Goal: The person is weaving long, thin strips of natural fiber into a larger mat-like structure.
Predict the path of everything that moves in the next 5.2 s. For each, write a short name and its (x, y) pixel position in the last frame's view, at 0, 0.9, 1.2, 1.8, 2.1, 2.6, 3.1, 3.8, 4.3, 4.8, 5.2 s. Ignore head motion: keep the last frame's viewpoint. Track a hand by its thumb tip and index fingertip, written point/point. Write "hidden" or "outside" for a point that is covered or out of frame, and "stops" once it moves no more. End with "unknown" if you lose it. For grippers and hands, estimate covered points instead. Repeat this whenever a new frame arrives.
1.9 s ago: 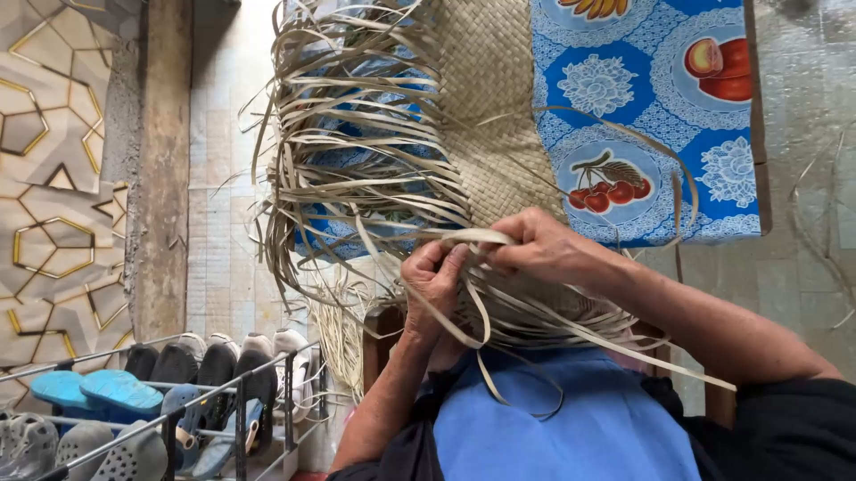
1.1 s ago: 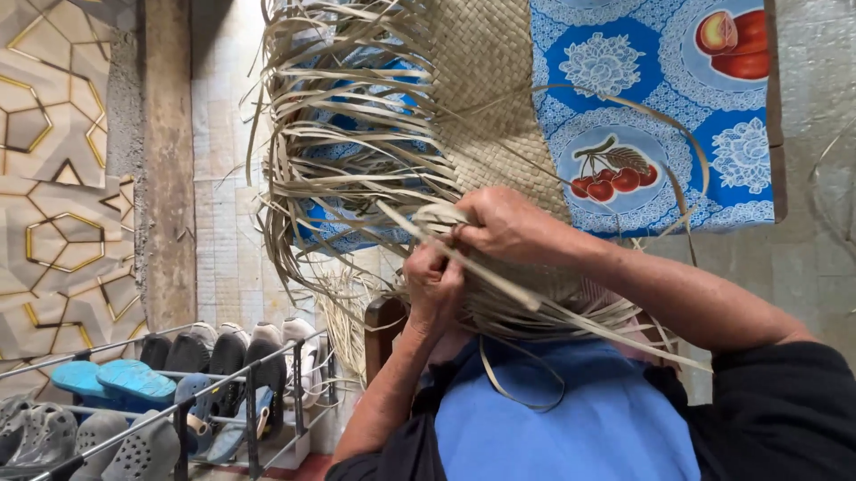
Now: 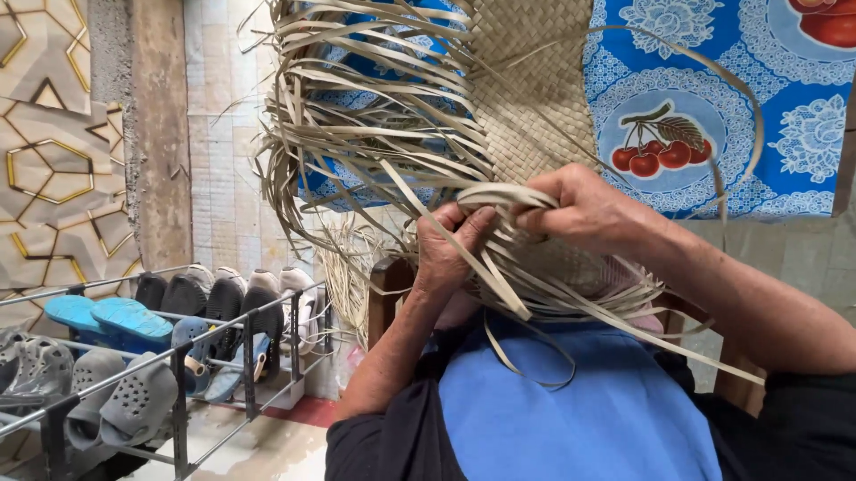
woven fiber mat with loose strips: (508, 144) (501, 122) (503, 129) (518, 128) (523, 142) (517, 141) (521, 144) (514, 138) (512, 121) (509, 148) (511, 144)
left hand: (498, 207)/(496, 218) (484, 203)/(479, 226) (485, 203)/(477, 230) (495, 203)/(494, 211) (502, 188)/(500, 198) (506, 188)/(499, 189) (348, 86)/(327, 95) (486, 213)/(480, 225) (489, 204)/(478, 224) (551, 285)/(531, 294) (519, 190)/(509, 178)
right hand: (523, 225)/(525, 234) (478, 197)/(491, 193) (506, 212)/(509, 211) (623, 222)/(583, 231) (820, 172)/(813, 178) (595, 251)/(596, 247) (577, 266)/(600, 271) (514, 205)/(499, 185) (505, 200)/(503, 182) (541, 150)/(515, 131) (525, 150)/(517, 134)

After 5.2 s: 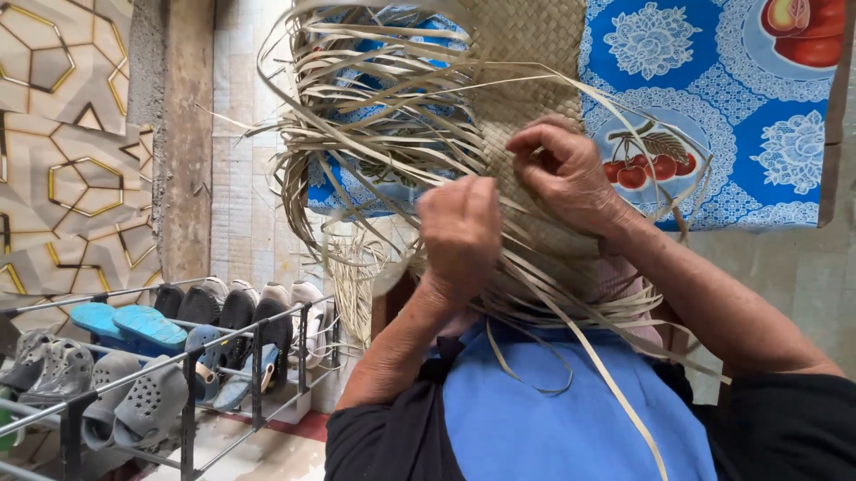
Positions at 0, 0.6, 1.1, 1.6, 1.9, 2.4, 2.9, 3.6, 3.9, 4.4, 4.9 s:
woven fiber mat with loose strips: (502, 154) (501, 157) (495, 160) (495, 161) (493, 162) (492, 166) (493, 165) (496, 167) (497, 167) (498, 160) (490, 168)
left hand: (508, 195)/(499, 184) (483, 195)/(477, 199) (438, 262)/(438, 263) (485, 218)/(465, 215) (462, 236)/(460, 234) (425, 251)/(422, 232) (461, 235)/(461, 236) (463, 237)/(466, 234) (465, 229)/(465, 228) (464, 239)/(469, 240) (464, 236)/(468, 240)
right hand: (516, 160)/(509, 144) (508, 170)/(498, 141) (507, 169)/(497, 142) (507, 181)/(498, 152) (506, 181)/(498, 154) (503, 182)/(497, 156) (503, 180)/(498, 153) (506, 183)/(502, 156) (507, 181)/(503, 154) (464, 219)/(463, 218) (478, 265)/(479, 258)

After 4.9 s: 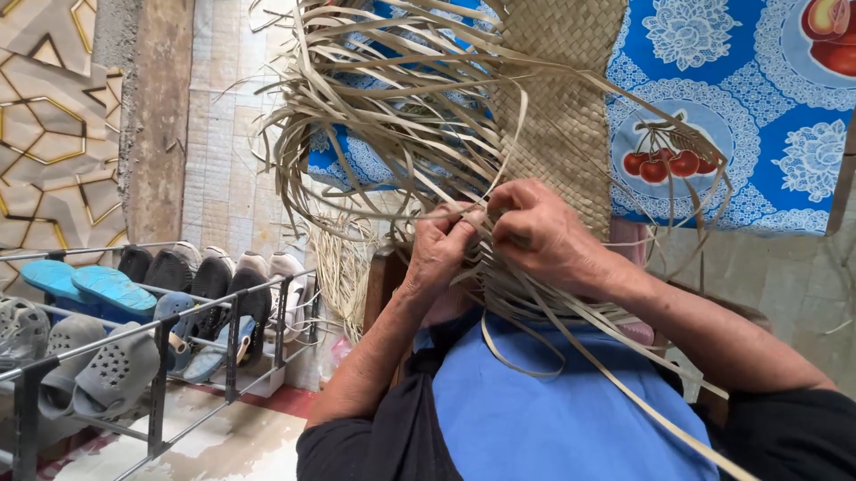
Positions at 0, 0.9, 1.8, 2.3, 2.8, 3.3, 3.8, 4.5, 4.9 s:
woven fiber mat with loose strips: (519, 150) (529, 150) (534, 128) (535, 115) (533, 119) (535, 105) (530, 117) (529, 136) (532, 138)
left hand: (481, 220)/(485, 224) (496, 215)/(494, 214) (485, 204)/(487, 219) (506, 205)/(499, 212) (499, 200)/(495, 208) (500, 203)/(492, 216) (494, 199)/(498, 198) (507, 199)/(500, 209) (505, 201)/(500, 195)
right hand: (496, 251)/(500, 243) (520, 233)/(509, 242) (517, 232)/(512, 225) (528, 220)/(557, 222) (526, 229)/(533, 241) (507, 193)/(515, 196) (500, 196)/(500, 195) (521, 219)/(550, 210) (534, 223)/(546, 235)

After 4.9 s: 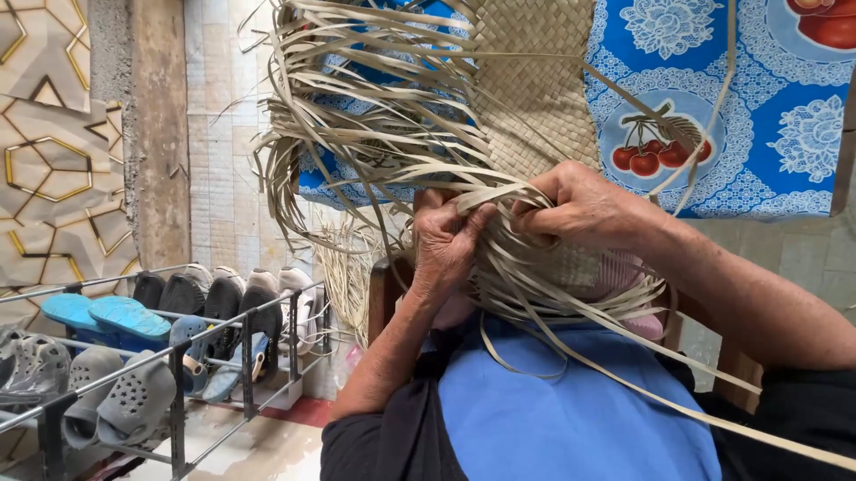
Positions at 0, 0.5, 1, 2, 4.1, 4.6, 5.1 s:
woven fiber mat with loose strips: (511, 144) (501, 129) (494, 116) (553, 138) (535, 146) (521, 135) (524, 138)
left hand: (491, 209)/(486, 203) (485, 208)/(481, 207) (476, 197)/(476, 204) (535, 191)/(510, 218) (506, 232)/(482, 233) (540, 255)/(518, 209) (541, 249)/(518, 205)
right hand: (521, 229)/(533, 241) (498, 202)/(499, 217) (474, 179)/(485, 183) (629, 317)/(610, 291) unknown

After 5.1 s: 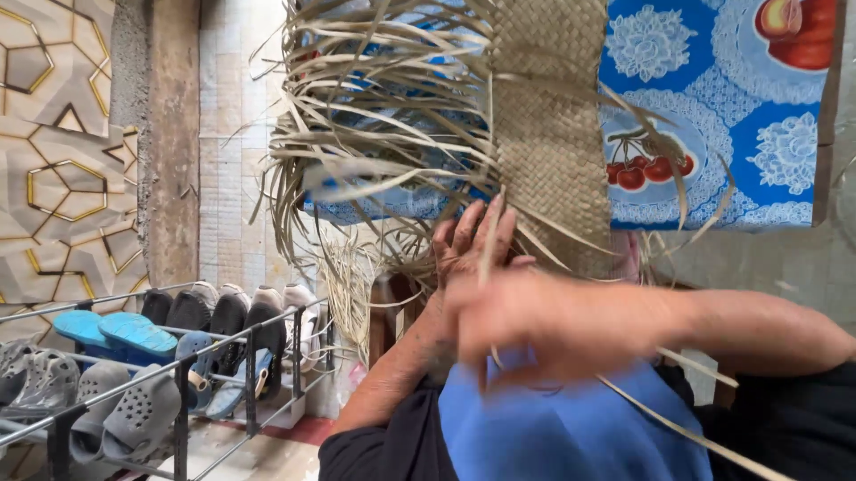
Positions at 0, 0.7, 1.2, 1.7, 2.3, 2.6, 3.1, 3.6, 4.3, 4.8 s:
woven fiber mat with loose strips: (515, 158) (511, 163) (505, 166) (500, 170) (506, 175) (502, 178) (504, 179) (511, 169) stops
left hand: (536, 262)/(513, 221) (508, 205)/(489, 203) (484, 233)/(479, 230) (424, 292)/(425, 291) (473, 251)/(465, 257) (447, 272)/(451, 287) (436, 256)/(435, 254) (476, 240)/(470, 247) (483, 241)/(479, 239) (485, 247)/(485, 245)
right hand: (475, 365)/(454, 357) (521, 169)/(517, 147) (507, 180)/(504, 160) (505, 183)/(502, 164) (523, 181)/(515, 175) (522, 177)/(514, 173) (521, 178)/(516, 173) (526, 174)/(520, 172) (530, 173)/(524, 171) (465, 237)/(468, 235)

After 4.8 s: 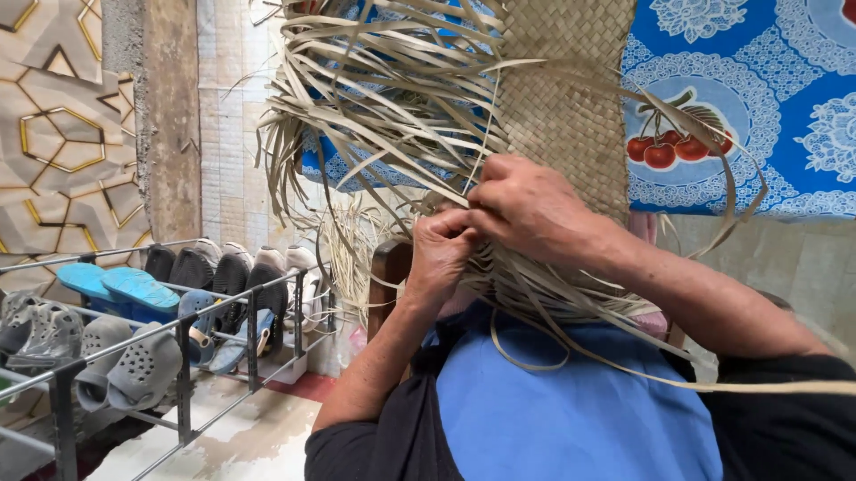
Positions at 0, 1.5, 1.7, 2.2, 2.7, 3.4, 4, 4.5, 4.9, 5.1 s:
woven fiber mat with loose strips: (522, 136) (519, 144) (515, 139) (512, 121) (515, 138) (523, 140) (519, 129) (517, 120) (521, 134) (517, 131)
left hand: (492, 221)/(492, 218) (507, 221)/(505, 216) (500, 217)/(490, 216) (490, 205)/(491, 212) (490, 202)/(487, 225) (497, 209)/(492, 219) (501, 205)/(493, 208) (493, 200)/(483, 226) (503, 200)/(499, 216) (503, 197)/(500, 217)
right hand: (470, 210)/(473, 208) (515, 232)/(503, 239) (492, 215)/(469, 226) (482, 201)/(493, 195) (507, 228)/(512, 232) (528, 233)/(523, 234) (506, 200)/(497, 217) (489, 181)/(499, 193) (522, 244)/(520, 238) (546, 214)/(553, 208)

